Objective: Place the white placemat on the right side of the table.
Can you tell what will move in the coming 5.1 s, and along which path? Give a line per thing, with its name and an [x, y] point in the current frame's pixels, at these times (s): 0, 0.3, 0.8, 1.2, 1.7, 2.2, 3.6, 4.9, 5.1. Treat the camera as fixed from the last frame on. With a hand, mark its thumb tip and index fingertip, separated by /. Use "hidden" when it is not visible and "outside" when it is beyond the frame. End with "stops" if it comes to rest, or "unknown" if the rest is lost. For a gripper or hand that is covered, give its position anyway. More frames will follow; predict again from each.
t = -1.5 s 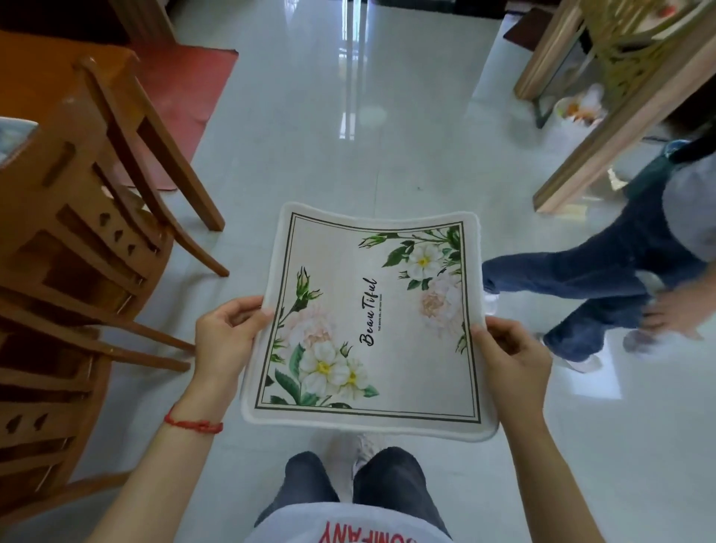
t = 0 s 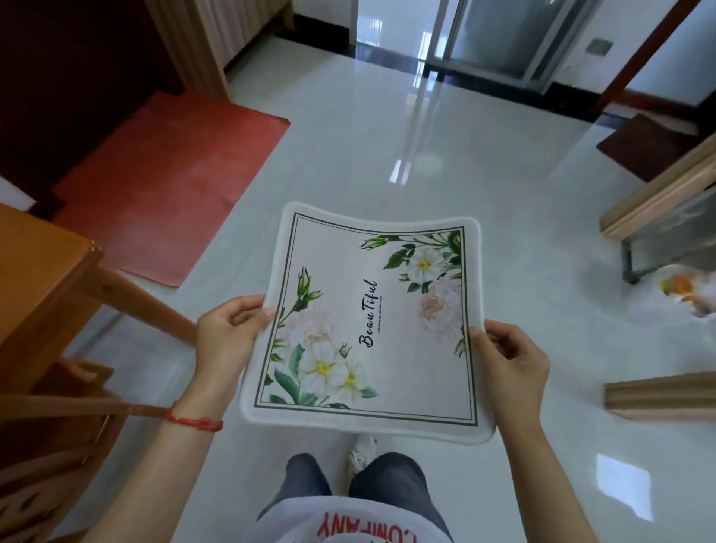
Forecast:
white floral placemat with 'Beautiful' text: [370, 318] [355, 233] [300, 124] [255, 90] [196, 65] [126, 46] outside outside outside
left hand: [272, 309]/[268, 296] [266, 235]/[263, 225] [226, 130]/[220, 121] [187, 109]/[178, 102] [137, 95]/[129, 98] [64, 74]/[56, 81] outside outside outside
right hand: [471, 326]/[476, 325] [444, 232]/[446, 227] [373, 120]/[373, 114] [320, 76]/[319, 68] [248, 38]/[246, 31] [179, 20]/[174, 10] outside outside outside

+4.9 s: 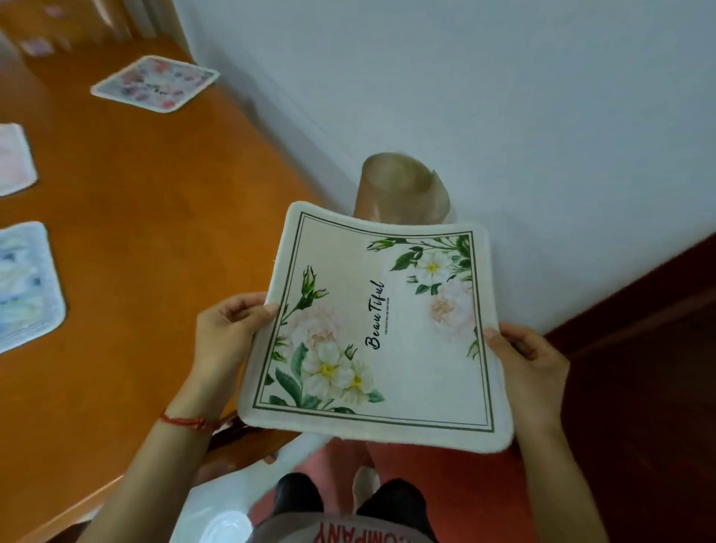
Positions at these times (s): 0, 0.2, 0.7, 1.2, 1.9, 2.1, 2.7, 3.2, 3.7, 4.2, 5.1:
white floral placemat with 'Beautiful' text: [377, 320] [346, 307] [250, 292] [213, 282] [218, 286] [220, 288] [219, 288] [219, 286] [216, 280] [215, 281] [214, 286]
left hand: [273, 304]/[275, 299] [240, 314]/[240, 307] [141, 328]/[142, 320] [122, 316]/[121, 310] [148, 326]/[147, 321] [149, 331]/[149, 327] [148, 324]/[138, 317] [140, 297]/[131, 285] [122, 315]/[114, 307] [150, 347]/[129, 353] [159, 325]/[128, 319]
right hand: [487, 330]/[493, 328] [448, 296]/[453, 293] [346, 261]/[344, 254] [300, 256]/[298, 248] [286, 259]/[286, 254] [291, 262]/[292, 259] [286, 264]/[293, 247] [291, 287]/[303, 273] [298, 262]/[307, 249] [261, 227]/[261, 212] [280, 258]/[282, 243]

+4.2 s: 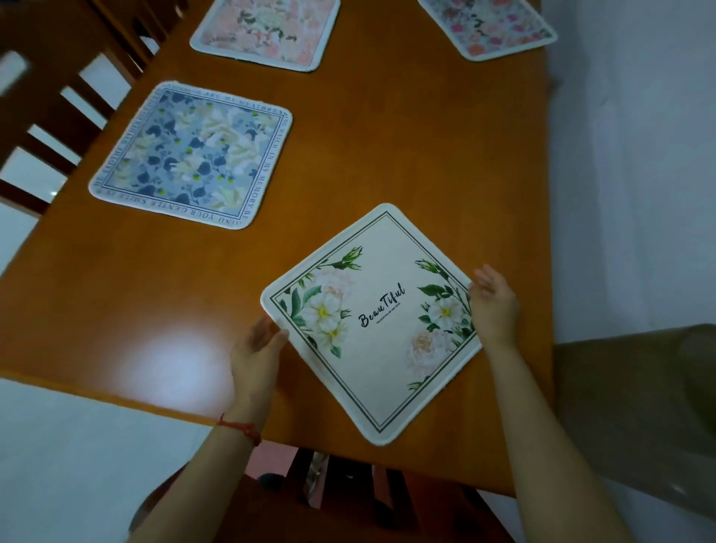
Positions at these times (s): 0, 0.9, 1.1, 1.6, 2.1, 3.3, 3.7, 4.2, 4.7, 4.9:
left hand: [284, 329]/[267, 313] [305, 312]/[289, 281] [302, 306]/[292, 274] [298, 327]/[289, 297] [293, 314]/[284, 287] [293, 325]/[287, 296] [292, 326]/[289, 296] [293, 323]/[289, 295] [310, 333]/[306, 302] [315, 344]/[311, 308]
right hand: [470, 284]/[484, 263] [460, 328]/[474, 309] [456, 344]/[472, 327] [450, 334]/[465, 321] [448, 346]/[464, 333] [449, 354]/[465, 340] [450, 355]/[467, 340] [448, 355]/[466, 339] [428, 363]/[443, 340] [415, 367]/[428, 341]

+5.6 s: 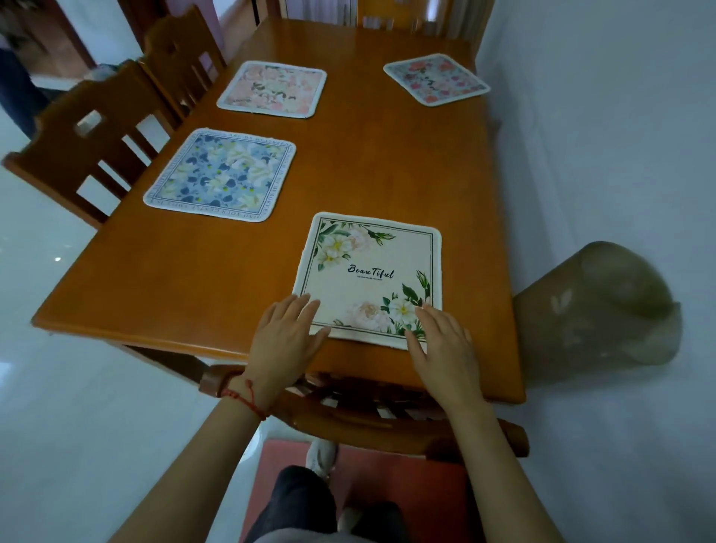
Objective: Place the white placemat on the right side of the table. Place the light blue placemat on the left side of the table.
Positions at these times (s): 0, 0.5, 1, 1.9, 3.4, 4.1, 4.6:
left hand: [329, 327]/[313, 313] [274, 395]/[251, 367] [98, 495]/[72, 477] outside outside outside outside
right hand: [408, 333]/[414, 312] [382, 375]/[390, 344] [229, 418]/[243, 377] outside outside outside outside

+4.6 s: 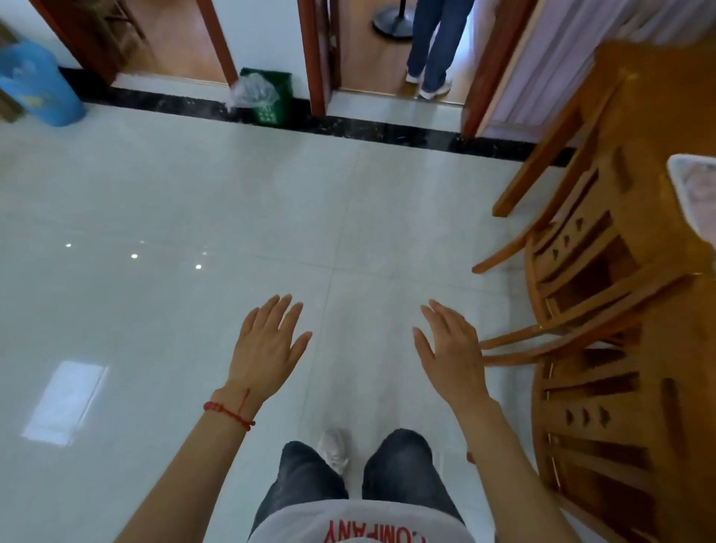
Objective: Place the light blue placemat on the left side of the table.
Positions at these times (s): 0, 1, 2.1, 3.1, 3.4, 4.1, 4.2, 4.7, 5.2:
left hand: [308, 322]/[292, 317] [390, 110]/[372, 127] outside/[436, 2] outside outside outside outside outside outside
right hand: [417, 327]/[423, 314] [470, 124]/[474, 133] outside/[514, 11] outside outside/[613, 4] outside/[715, 10] outside outside outside

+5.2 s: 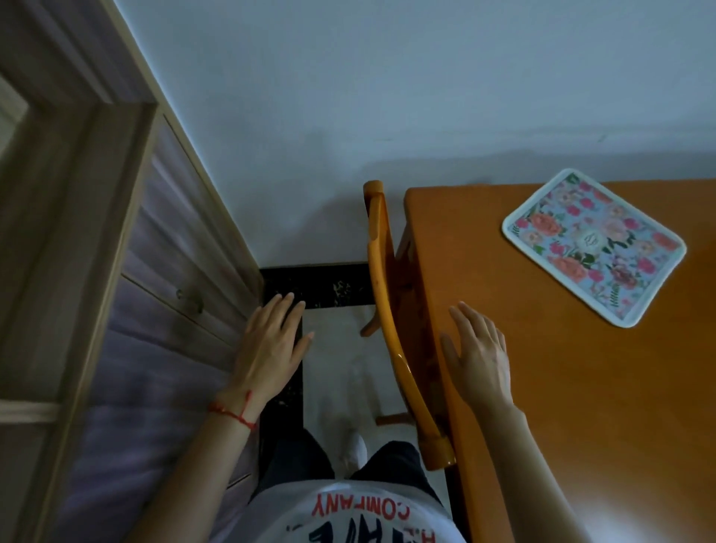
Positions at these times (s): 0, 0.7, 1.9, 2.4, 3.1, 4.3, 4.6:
left hand: [313, 321]/[297, 315] [346, 201]/[340, 193] [511, 189]/[496, 187] [530, 213]/[538, 193] [528, 211]/[532, 195] [533, 196]/[535, 194] [539, 192]/[542, 190]
right hand: [443, 330]/[452, 311] [451, 263]/[467, 258] [575, 295]/[594, 294] [608, 290]/[628, 292] [628, 294]/[655, 299] [640, 290]/[640, 296] [633, 295]/[634, 299]

